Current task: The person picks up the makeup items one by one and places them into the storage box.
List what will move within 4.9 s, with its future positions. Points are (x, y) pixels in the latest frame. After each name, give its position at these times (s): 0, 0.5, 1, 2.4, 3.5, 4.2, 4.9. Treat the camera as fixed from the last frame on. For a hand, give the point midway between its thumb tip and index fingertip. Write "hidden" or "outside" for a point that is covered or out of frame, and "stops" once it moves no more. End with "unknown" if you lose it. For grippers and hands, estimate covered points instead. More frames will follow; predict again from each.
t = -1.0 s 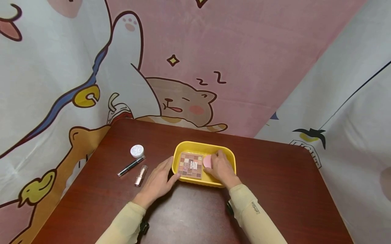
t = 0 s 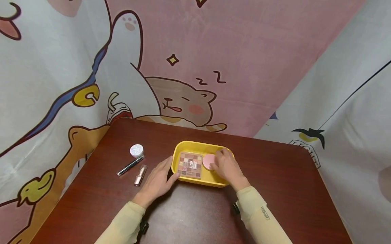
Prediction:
right hand: (218, 160) (222, 157) (226, 158) (238, 171) (236, 175) (238, 179) (239, 180)

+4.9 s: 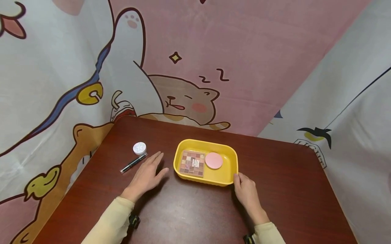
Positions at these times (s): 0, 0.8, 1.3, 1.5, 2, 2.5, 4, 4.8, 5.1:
small white round jar: (140, 148) (140, 148) (140, 148) (141, 147) (141, 148) (141, 147) (143, 146) (152, 144) (155, 145)
black makeup pen: (134, 163) hidden hidden hidden hidden hidden hidden (124, 158) (127, 152)
left hand: (169, 161) (153, 154) (147, 150) (146, 149) (144, 147) (143, 148) (145, 146) (155, 144) (158, 144)

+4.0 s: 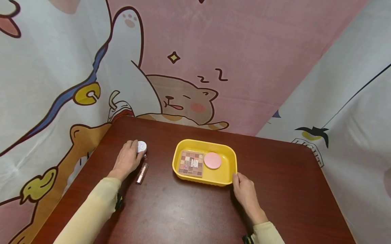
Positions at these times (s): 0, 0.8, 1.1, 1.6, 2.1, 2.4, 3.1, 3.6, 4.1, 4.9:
small white round jar: (141, 146) (150, 145) (154, 145) (159, 146) (167, 149) (171, 151) (180, 155) (188, 160) (199, 162) (207, 165)
black makeup pen: hidden (122, 159) (125, 152) (125, 143) (121, 134) (120, 128) stops
left hand: (143, 146) (154, 144) (157, 145) (163, 147) (171, 149) (175, 151) (184, 156) (192, 160) (205, 163) (211, 166)

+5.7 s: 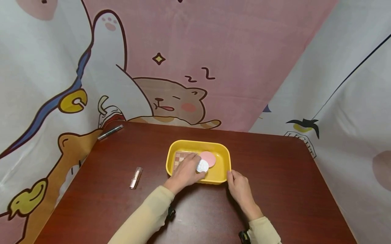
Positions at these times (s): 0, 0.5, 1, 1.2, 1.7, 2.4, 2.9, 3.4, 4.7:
small white round jar: (202, 166) (203, 167) (204, 169) (205, 170) (205, 172) stops
left hand: (207, 168) (208, 169) (209, 171) (210, 172) (211, 175) (210, 176) (209, 171) (205, 162) (175, 160)

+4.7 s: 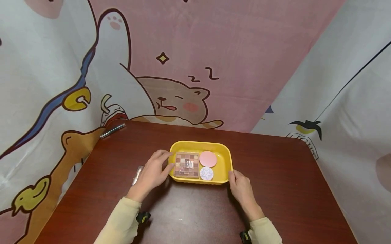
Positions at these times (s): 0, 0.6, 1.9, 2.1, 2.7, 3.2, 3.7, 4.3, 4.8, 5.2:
rose gold lipstick: (137, 176) (137, 176) (137, 176) (139, 174) (139, 174) (139, 174) (142, 172) (155, 165) (160, 165) (164, 165)
left hand: (177, 159) (162, 161) (142, 173) (142, 175) (142, 178) (141, 178) (145, 174) (158, 169) (163, 169) (168, 169)

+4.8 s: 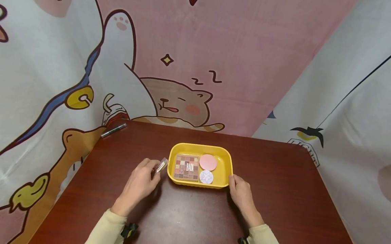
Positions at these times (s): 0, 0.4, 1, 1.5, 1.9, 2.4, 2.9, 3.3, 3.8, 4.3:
rose gold lipstick: (161, 166) (165, 167) (172, 167) (180, 167) (187, 167) (195, 168) (205, 169) (210, 170) (212, 171) (215, 172)
left hand: (163, 170) (168, 170) (175, 169) (182, 169) (189, 171) (200, 172) (209, 175) (214, 175) (216, 176) (219, 176)

